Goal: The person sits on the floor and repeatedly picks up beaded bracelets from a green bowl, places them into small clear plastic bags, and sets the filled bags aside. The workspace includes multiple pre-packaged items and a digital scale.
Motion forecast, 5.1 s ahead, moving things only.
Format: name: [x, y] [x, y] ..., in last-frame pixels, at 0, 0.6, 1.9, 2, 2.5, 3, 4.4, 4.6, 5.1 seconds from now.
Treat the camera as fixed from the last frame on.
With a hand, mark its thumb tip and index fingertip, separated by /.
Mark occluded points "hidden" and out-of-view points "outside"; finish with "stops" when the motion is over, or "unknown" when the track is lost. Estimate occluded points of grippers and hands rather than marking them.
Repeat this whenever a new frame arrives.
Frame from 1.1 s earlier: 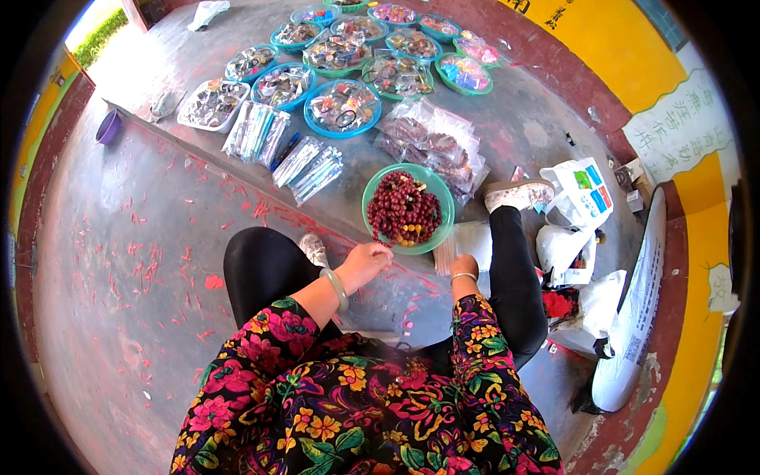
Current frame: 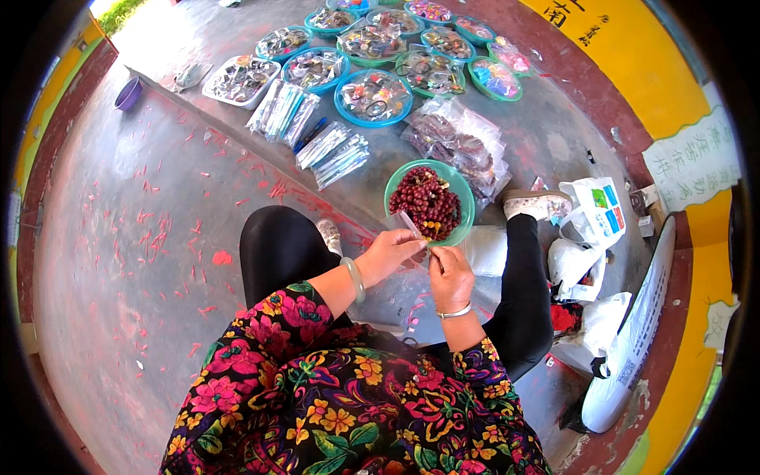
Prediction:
small clear plastic bag: [411, 234] [408, 233] [409, 238] [410, 237] [418, 239] [416, 254] [407, 260] [406, 261] [411, 265]
dark red beaded bracelet: hidden hidden hidden hidden hidden hidden [448, 212] [460, 235] [433, 264]
left hand: [421, 243]/[423, 248] [419, 248]/[424, 253] [421, 259]/[420, 260] [420, 259]/[420, 261] [415, 260]/[409, 258] [401, 265]/[414, 253] [399, 262]/[396, 261] [403, 261]/[397, 258] [405, 258]/[404, 256]
right hand: [436, 256]/[437, 248] [430, 256]/[432, 254] [429, 260]/[426, 261] [430, 260]/[427, 260] [434, 257]/[431, 256] [425, 268]/[425, 264] [449, 217]/[452, 206] [455, 242]/[456, 229] [443, 272]/[440, 258]

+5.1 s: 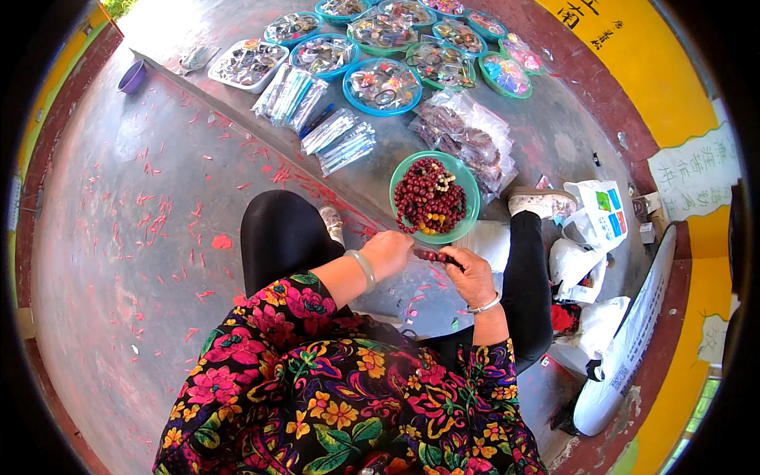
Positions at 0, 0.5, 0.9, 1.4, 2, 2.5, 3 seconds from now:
small clear plastic bag: [414, 256] [416, 262] [418, 262] [419, 261] [428, 251] [423, 253] [449, 236]
dark red beaded bracelet: [437, 256] [422, 259] [423, 258] [424, 256] [425, 253] [419, 256] [449, 254]
left hand: [409, 249]/[408, 247] [411, 258]/[408, 256] [412, 257]/[411, 257] [413, 253]/[413, 254] [416, 245]/[418, 245] [422, 240]/[424, 246] [414, 221]/[438, 215]
right hand: [447, 265]/[445, 250] [429, 268]/[427, 259] [428, 266]/[427, 250] [430, 265]/[426, 254] [462, 257]/[460, 243] [447, 261]/[447, 253] [491, 235]/[482, 233]

